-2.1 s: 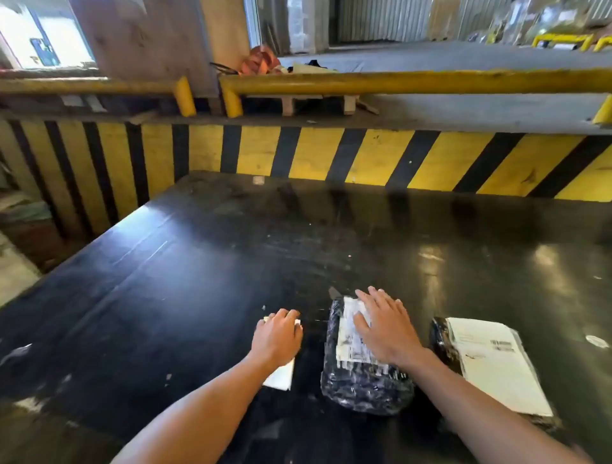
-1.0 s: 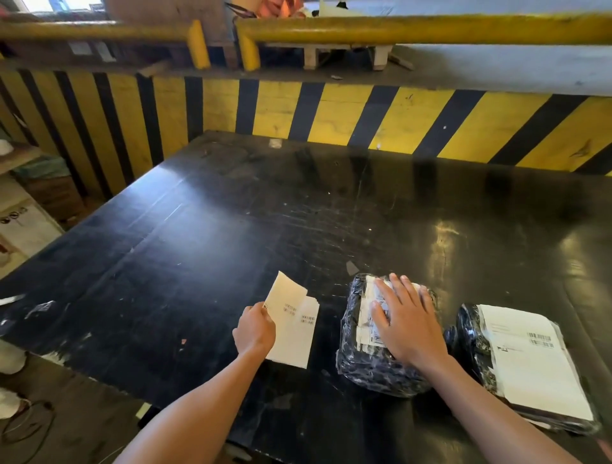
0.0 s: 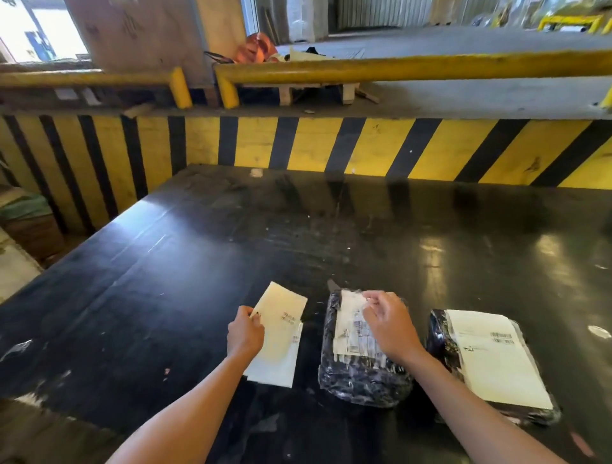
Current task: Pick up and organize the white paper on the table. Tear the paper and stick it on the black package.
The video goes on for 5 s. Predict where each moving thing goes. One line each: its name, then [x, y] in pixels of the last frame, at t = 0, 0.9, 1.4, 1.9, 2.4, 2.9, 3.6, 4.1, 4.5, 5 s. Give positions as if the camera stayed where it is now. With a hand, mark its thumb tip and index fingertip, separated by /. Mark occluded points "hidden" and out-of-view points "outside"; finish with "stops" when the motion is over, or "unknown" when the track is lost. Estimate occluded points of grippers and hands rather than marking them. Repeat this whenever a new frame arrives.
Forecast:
white shipping label: [277, 320] [270, 354] [279, 360] [260, 305] [247, 293] [202, 289] [240, 290] [280, 280] [334, 305] [374, 309]
white shipping label: hidden hidden hidden [298, 309] [284, 278] [292, 272] [275, 350] [278, 346] stops
left hand: [255, 313]/[254, 312] [249, 345]/[251, 349] [276, 337]/[278, 340] [249, 302]/[254, 306] [227, 281]/[238, 287] [179, 277]/[189, 285] [222, 281]/[230, 284] [269, 262]/[276, 266] [324, 283]/[323, 274] [374, 291]/[373, 288]
right hand: [366, 304]/[361, 296] [357, 319]/[354, 310] [357, 320]/[353, 310] [339, 305]/[337, 283] [293, 279]/[292, 293] [304, 267]/[302, 275] [282, 327]/[305, 319] [320, 256]/[308, 270] [360, 275]/[355, 281] [385, 280]/[374, 286]

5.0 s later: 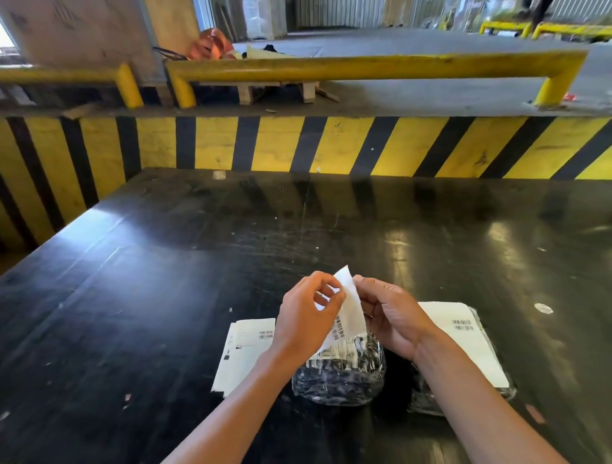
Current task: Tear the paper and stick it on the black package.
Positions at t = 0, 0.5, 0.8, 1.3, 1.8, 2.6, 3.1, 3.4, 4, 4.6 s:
white shipping label: [342, 311] [348, 296] [345, 296] [349, 286] [351, 285] [342, 285] [324, 304] [328, 325] [323, 333] [319, 329]
left hand: [342, 291]/[341, 289] [355, 290]/[349, 274] [355, 277]/[337, 265] [362, 287]/[359, 285] [363, 285]/[361, 284] [357, 285]/[355, 284] [345, 299]/[348, 298] [343, 296]/[349, 300] [333, 298]/[343, 309] [308, 306]/[319, 314]
right hand: [352, 280]/[342, 286] [367, 280]/[347, 276] [375, 283]/[360, 280] [373, 283]/[359, 283] [371, 283]/[364, 283] [362, 285]/[355, 285] [353, 298]/[346, 299] [350, 303]/[345, 305] [347, 305]/[339, 302] [356, 296]/[351, 300]

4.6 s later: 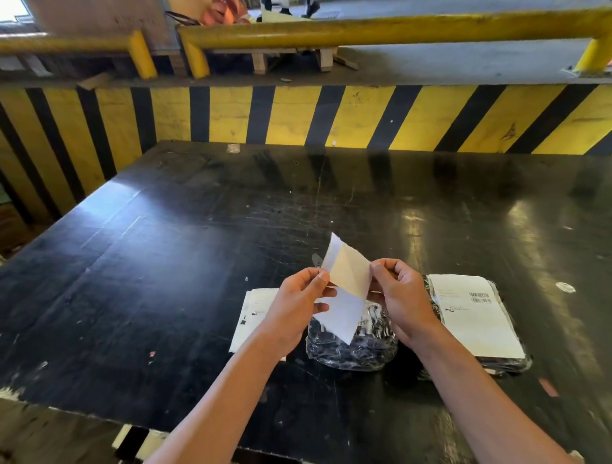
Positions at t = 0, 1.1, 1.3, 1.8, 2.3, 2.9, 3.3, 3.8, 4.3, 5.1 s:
white shipping label: [335, 295] [176, 287] [171, 306] [191, 296] [266, 298] [319, 268] [354, 253] [376, 265] [367, 287] [356, 297]
white backing paper: [352, 271] [314, 229] [260, 269] [261, 359] [316, 396] [370, 383] stops
left hand: [325, 272]/[335, 280] [135, 298]/[147, 294] [153, 287]/[163, 286] [181, 279]/[189, 281] [252, 272]/[259, 274] [323, 267]/[329, 272] [358, 258]/[366, 262] [350, 263]/[347, 238] [340, 278]/[345, 255] [336, 288]/[337, 269]
right hand: [373, 264]/[367, 268] [332, 232]/[329, 223] [278, 257]/[270, 257] [272, 346]/[263, 340] [335, 390]/[324, 381] [383, 364]/[383, 355] [368, 292]/[382, 271] [393, 280]/[406, 253] [392, 278]/[385, 256] [367, 287]/[364, 267]

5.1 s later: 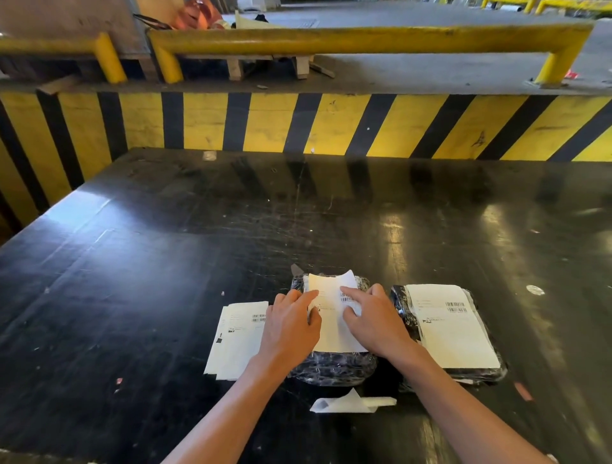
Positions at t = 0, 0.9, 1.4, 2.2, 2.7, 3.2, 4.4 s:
left hand: [314, 303]/[314, 283] [326, 304]/[325, 278] [326, 307]/[324, 280] [325, 308]/[322, 281] [328, 308]/[330, 281] [312, 315]/[314, 291] [320, 318]/[314, 284]
right hand: [345, 301]/[342, 280] [343, 296]/[345, 270] [341, 311]/[347, 283] [342, 353]/[347, 314] [363, 342]/[353, 326] [353, 333]/[354, 303] [347, 321]/[351, 293]

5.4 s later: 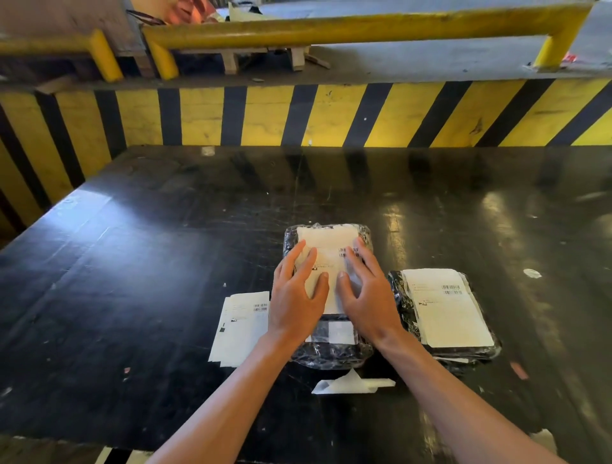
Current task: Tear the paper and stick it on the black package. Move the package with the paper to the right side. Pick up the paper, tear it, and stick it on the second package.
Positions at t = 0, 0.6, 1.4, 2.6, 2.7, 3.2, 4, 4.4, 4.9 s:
white shipping label: [329, 269] [354, 290] [503, 302] [530, 338] [542, 337] stops
white shipping label: [242, 328] [242, 328] [242, 328] [242, 328] [242, 328] [242, 328] [237, 322] [264, 287] [298, 282]
black plastic-wrapped package: [328, 273] [352, 294] [499, 304] [528, 341] [541, 339] [542, 344] stops
left hand: [323, 274]/[312, 247] [354, 312]/[338, 261] [506, 317]/[475, 256] [537, 348]/[512, 317] [554, 329]/[545, 309] [349, 279]/[356, 255] [231, 327]/[214, 313] [244, 287]/[247, 276] [275, 273]/[286, 266]
right hand: [339, 271]/[349, 246] [363, 297]/[383, 270] [532, 308]/[552, 284] [556, 335]/[553, 315] [562, 318]/[553, 303] [382, 275]/[380, 251] [315, 321]/[319, 293] [318, 305]/[320, 288] [347, 268]/[339, 277]

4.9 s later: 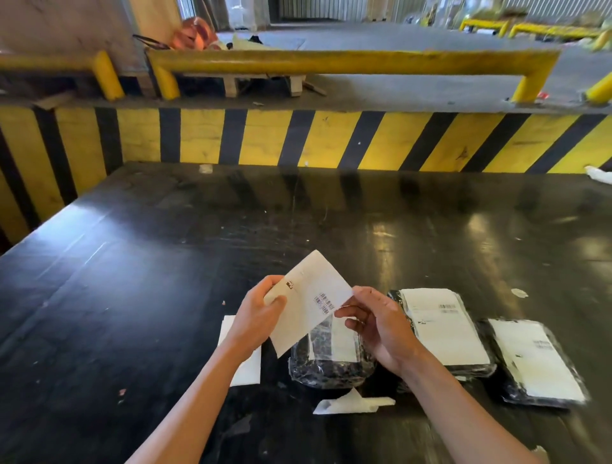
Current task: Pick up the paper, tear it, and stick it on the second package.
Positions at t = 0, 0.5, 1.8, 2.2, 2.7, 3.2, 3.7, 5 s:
white shipping label: [305, 301] [329, 313] [340, 323] [332, 326] [309, 301] [234, 307] [259, 320] [339, 329]
white backing paper: hidden hidden hidden hidden [350, 301] [388, 334] [342, 444] [369, 446]
left hand: [281, 292]/[293, 285] [341, 294]/[342, 292] [347, 300]/[345, 298] [336, 304]/[341, 305] [274, 306]/[283, 304] [201, 311]/[205, 308] [234, 306]/[240, 306] [303, 313]/[298, 299]
right hand: [353, 288]/[345, 296] [348, 290]/[337, 296] [352, 299]/[343, 304] [354, 300]/[342, 305] [374, 304]/[375, 306] [416, 306]/[423, 317] [349, 423]/[345, 423] [352, 333]/[359, 320]

